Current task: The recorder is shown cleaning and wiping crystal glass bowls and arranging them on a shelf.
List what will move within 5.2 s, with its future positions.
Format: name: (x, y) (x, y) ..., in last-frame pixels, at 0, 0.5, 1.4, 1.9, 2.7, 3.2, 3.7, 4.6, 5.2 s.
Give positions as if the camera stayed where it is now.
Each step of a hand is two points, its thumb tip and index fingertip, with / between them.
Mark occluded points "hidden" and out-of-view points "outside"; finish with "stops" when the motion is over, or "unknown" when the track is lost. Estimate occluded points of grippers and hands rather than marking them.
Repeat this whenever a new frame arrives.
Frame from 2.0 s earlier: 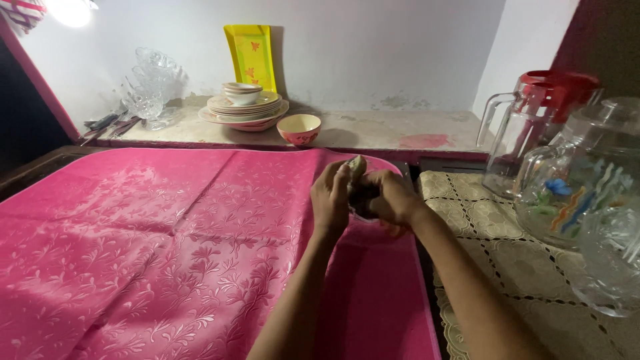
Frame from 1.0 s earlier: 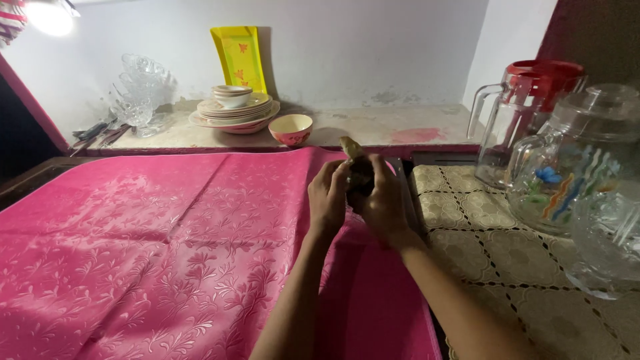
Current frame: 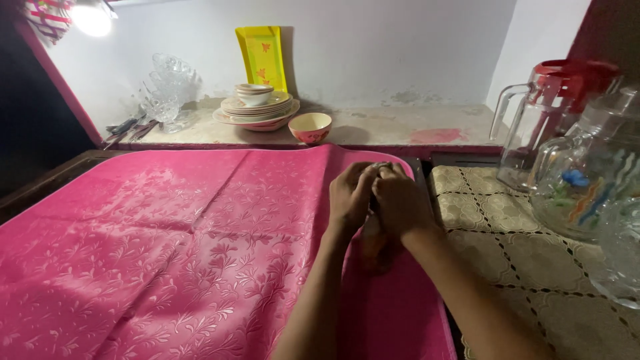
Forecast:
green patterned wiping cloth: (375, 222) (382, 217) (389, 212) (391, 218) (399, 216) (408, 187) (391, 183) (423, 191) (423, 191)
footed crystal glass bowl: (372, 188) (379, 190) (373, 194) (369, 200) (372, 200) (369, 192) (368, 185) (389, 195) outside
left hand: (371, 169)/(373, 165) (381, 171)/(378, 167) (360, 173)/(369, 168) (357, 178)/(368, 173) (360, 175)/(369, 172) (391, 178)/(371, 161) (360, 171)/(348, 155) (350, 160)/(347, 164) outside/(563, 190)
right hand: (377, 194)/(379, 183) (383, 181)/(382, 174) (383, 184)/(377, 187) (385, 207)/(374, 196) (401, 209)/(405, 204) (404, 187)/(414, 172) (402, 183)/(405, 172) (389, 255)/(417, 214) outside

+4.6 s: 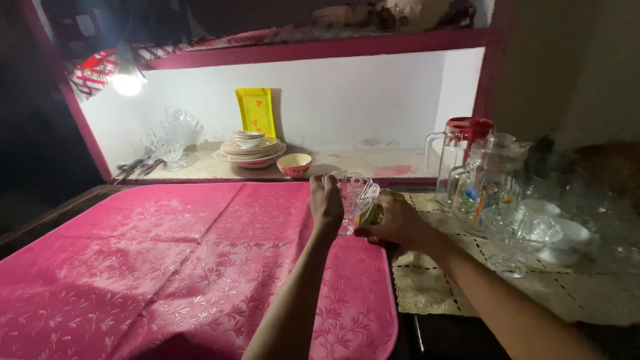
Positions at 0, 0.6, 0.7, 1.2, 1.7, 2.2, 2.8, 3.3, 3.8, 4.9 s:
footed crystal glass bowl: (355, 198) (488, 224) (517, 223) outside outside (618, 272) (595, 264) (592, 265) (597, 270) hidden
left hand: (329, 176)/(328, 181) (464, 187)/(444, 185) (490, 195)/(466, 183) (636, 256)/(559, 217) (606, 235)/(544, 211) (583, 240)/(540, 219) (600, 308)/(558, 263) (579, 311)/(561, 286) (573, 308)/(569, 278) (228, 99)/(221, 77)
right hand: (357, 238)/(378, 215) (500, 258)/(500, 195) (532, 255)/(553, 198) outside outside (639, 310)/outside (600, 308)/(608, 262) (575, 306)/(578, 273) (601, 287)/(598, 274) (326, 118)/(319, 103)

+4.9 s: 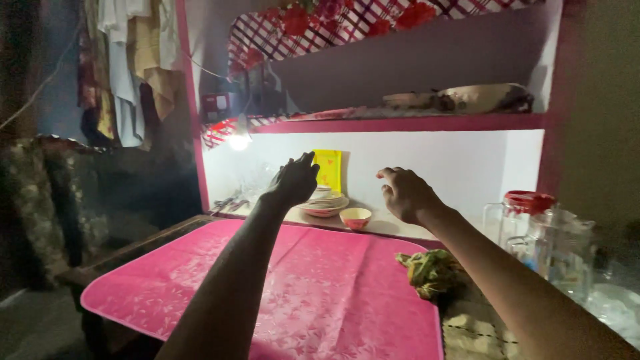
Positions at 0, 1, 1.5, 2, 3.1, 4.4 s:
left hand: (315, 168)/(311, 153) (222, 160)/(219, 158) (221, 171)/(219, 167) (223, 172)/(224, 161) (184, 126)/(171, 110) (190, 95)/(192, 85)
right hand: (385, 187)/(381, 175) (276, 185)/(277, 184) (269, 193)/(270, 189) (266, 190)/(265, 182) (252, 139)/(248, 127) (254, 123)/(254, 121)

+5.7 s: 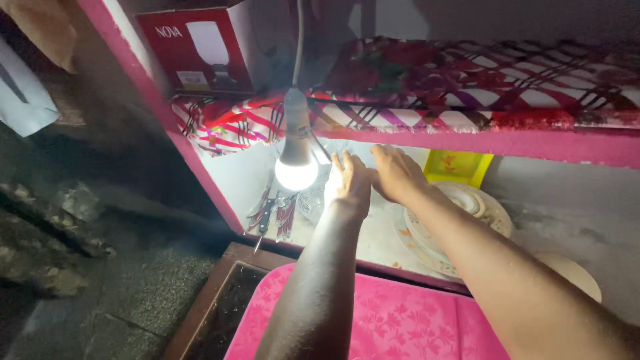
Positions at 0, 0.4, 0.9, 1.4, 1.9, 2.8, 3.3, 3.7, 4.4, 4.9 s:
footed crystal glass bowl: hidden hidden hidden (345, 156) (344, 166) (355, 171) (346, 172) (336, 174) (354, 169) (367, 160)
footed crystal glass bowl: hidden hidden hidden hidden hidden hidden hidden hidden (352, 180) (365, 173)
footed crystal glass bowl: hidden hidden hidden hidden hidden hidden hidden hidden (351, 189) (368, 187)
left hand: (358, 194)/(352, 160) (358, 146)/(350, 132) (353, 146)/(343, 123) (343, 148)/(324, 136) (343, 165)/(331, 157) (339, 167)/(336, 168) (322, 177)/(318, 177) (306, 187)/(303, 186) (346, 174)/(345, 178) (358, 198)/(361, 186)
right hand: (369, 173)/(374, 152) (362, 152)/(356, 132) (352, 162)/(348, 129) (358, 166)/(356, 150) (349, 173)/(349, 171) (370, 183)/(363, 156) (337, 180)/(357, 177) (333, 183)/(343, 186) (360, 182)/(356, 182) (379, 180)/(371, 175)

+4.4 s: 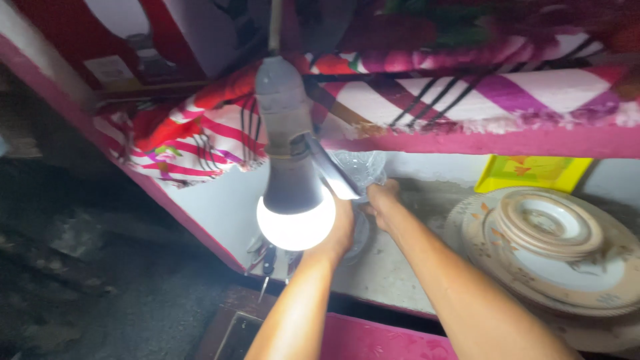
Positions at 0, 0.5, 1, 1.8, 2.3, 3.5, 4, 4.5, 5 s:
footed crystal glass bowl: (355, 168) (369, 151) (398, 158) (568, 168) (561, 192) outside outside outside outside
footed crystal glass bowl: (353, 181) (369, 167) (398, 176) (559, 185) (557, 205) outside outside outside outside
footed crystal glass bowl: (352, 194) (373, 184) (400, 194) (552, 204) (551, 222) outside outside outside outside
left hand: (342, 178)/(343, 182) (360, 211)/(363, 195) (408, 242)/(409, 220) outside outside outside outside outside outside
right hand: (364, 181)/(359, 180) (387, 180)/(377, 173) (432, 202)/(437, 189) (632, 227)/(616, 210) outside outside outside outside outside

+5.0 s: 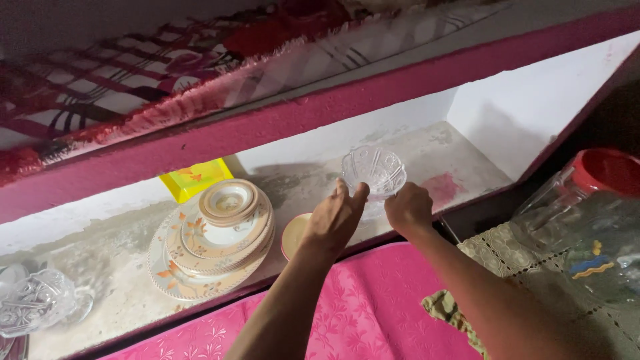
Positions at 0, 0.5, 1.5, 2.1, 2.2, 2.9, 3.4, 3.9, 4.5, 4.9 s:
footed crystal glass bowl: (374, 171) (388, 155) (426, 182) (437, 173) (428, 176) stops
footed crystal glass bowl: (375, 184) (386, 171) (414, 231) (415, 239) (404, 245) stops
footed crystal glass bowl: (36, 302) (36, 302) (36, 302) (36, 302) (36, 302) (36, 302) (36, 302) (22, 288) (61, 282) (109, 266)
left hand: (356, 201)/(357, 186) (365, 192)/(366, 178) (387, 256)/(394, 237) (385, 267)/(393, 251) (386, 267)/(390, 250) (207, 250)/(206, 240) (28, 301)/(19, 285) (17, 322)/(23, 311) (42, 329)/(45, 317) (89, 319)/(92, 314)
right hand: (393, 194)/(399, 199) (397, 167)/(403, 179) (442, 189)/(440, 195) (441, 182)/(450, 207) (427, 188)/(436, 210) (221, 249)/(228, 246) (63, 302)/(44, 296) (45, 306)/(24, 298) (65, 310)/(67, 309) (116, 303)/(124, 304)

